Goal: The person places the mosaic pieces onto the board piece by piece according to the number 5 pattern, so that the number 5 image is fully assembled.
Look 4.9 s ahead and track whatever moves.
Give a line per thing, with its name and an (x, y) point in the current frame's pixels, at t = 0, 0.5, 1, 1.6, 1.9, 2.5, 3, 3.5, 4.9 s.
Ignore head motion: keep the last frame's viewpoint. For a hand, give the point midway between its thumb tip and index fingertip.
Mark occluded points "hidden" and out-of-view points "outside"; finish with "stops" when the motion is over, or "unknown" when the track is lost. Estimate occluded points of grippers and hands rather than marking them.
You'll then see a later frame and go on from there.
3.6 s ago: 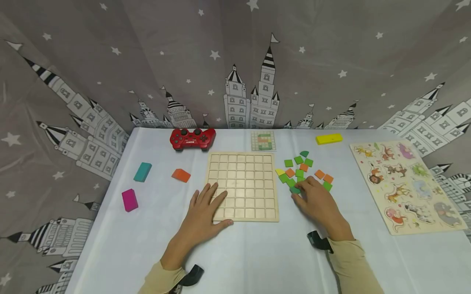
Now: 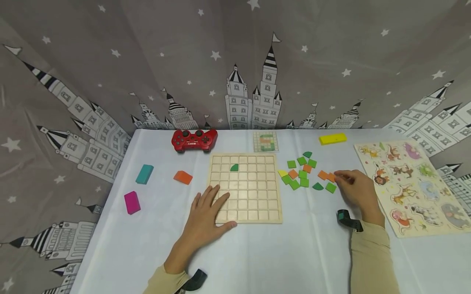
orange square tile: (332, 177) (333, 175) (322, 171) (250, 172) (235, 175) stops
right hand: (326, 175) (324, 176) (313, 171) (242, 172) (226, 175) (225, 174) (227, 175) (256, 175) (308, 171)

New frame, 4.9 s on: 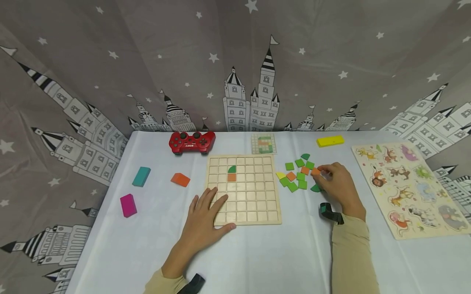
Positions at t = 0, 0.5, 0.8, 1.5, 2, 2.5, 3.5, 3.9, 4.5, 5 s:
orange square tile: (316, 172) (252, 176) (234, 183) stops
orange square tile: (305, 171) (305, 171) (305, 171) (305, 171) (305, 171) (305, 170) (315, 174) (295, 170) (242, 184) (241, 185)
right hand: (306, 173) (244, 176) (225, 183) (223, 186) (233, 185) (293, 169) (307, 176) (285, 171) (232, 184) (231, 186)

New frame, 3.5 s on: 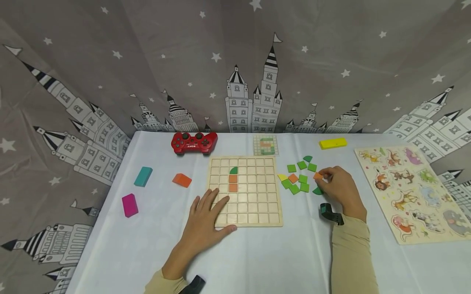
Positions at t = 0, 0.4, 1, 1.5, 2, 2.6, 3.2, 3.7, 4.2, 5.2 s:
orange square tile: (318, 176) (297, 172) (243, 185) stops
orange square tile: (293, 178) (293, 178) (293, 178) (293, 178) (293, 178) (293, 178) (292, 177) (294, 174) (294, 173) (269, 176)
right hand: (309, 178) (287, 172) (234, 185) (232, 187) (234, 187) (241, 186) (286, 177) (287, 176) (286, 174) (260, 176)

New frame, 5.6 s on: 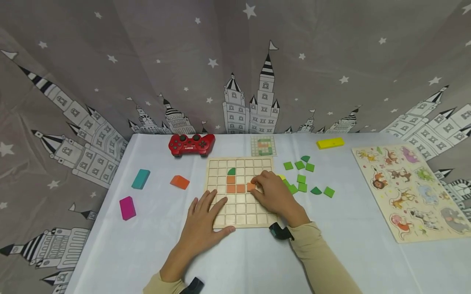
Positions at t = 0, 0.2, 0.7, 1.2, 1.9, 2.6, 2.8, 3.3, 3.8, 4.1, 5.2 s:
light green square tile: (329, 192) (329, 192) (329, 192) (329, 192) (329, 192) (329, 192) (330, 188) (317, 181) (282, 174) (262, 175) (240, 171)
right hand: (243, 187) (242, 188) (242, 188) (245, 188) (297, 182) (321, 189) (320, 190) (309, 181) (273, 175) (254, 176) (231, 171)

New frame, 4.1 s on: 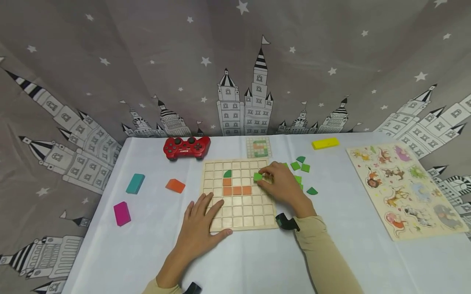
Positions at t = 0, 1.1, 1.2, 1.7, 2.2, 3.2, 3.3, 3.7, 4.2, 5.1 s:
light green square tile: (258, 177) (236, 173) stops
light green square tile: (305, 168) (305, 168) (305, 168) (305, 168) (305, 168) (305, 168) (305, 168) (306, 165) (279, 165) (245, 173)
right hand: (250, 178) (227, 174) (227, 174) (227, 173) (242, 170) (298, 170) (298, 170) (298, 167) (271, 166) (237, 172)

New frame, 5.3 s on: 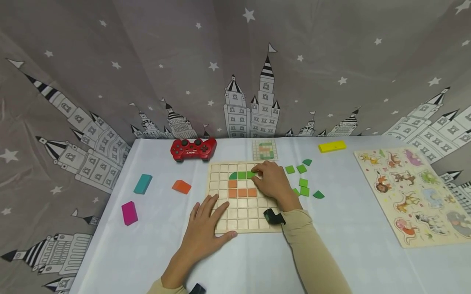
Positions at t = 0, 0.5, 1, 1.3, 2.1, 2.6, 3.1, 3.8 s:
light green square tile: (290, 170) (290, 170) (290, 170) (290, 170) (290, 170) (286, 169) (267, 172) (260, 174)
right hand: (243, 174) (245, 174) (259, 171) (281, 168) (283, 169) (278, 169) (258, 172) (252, 174)

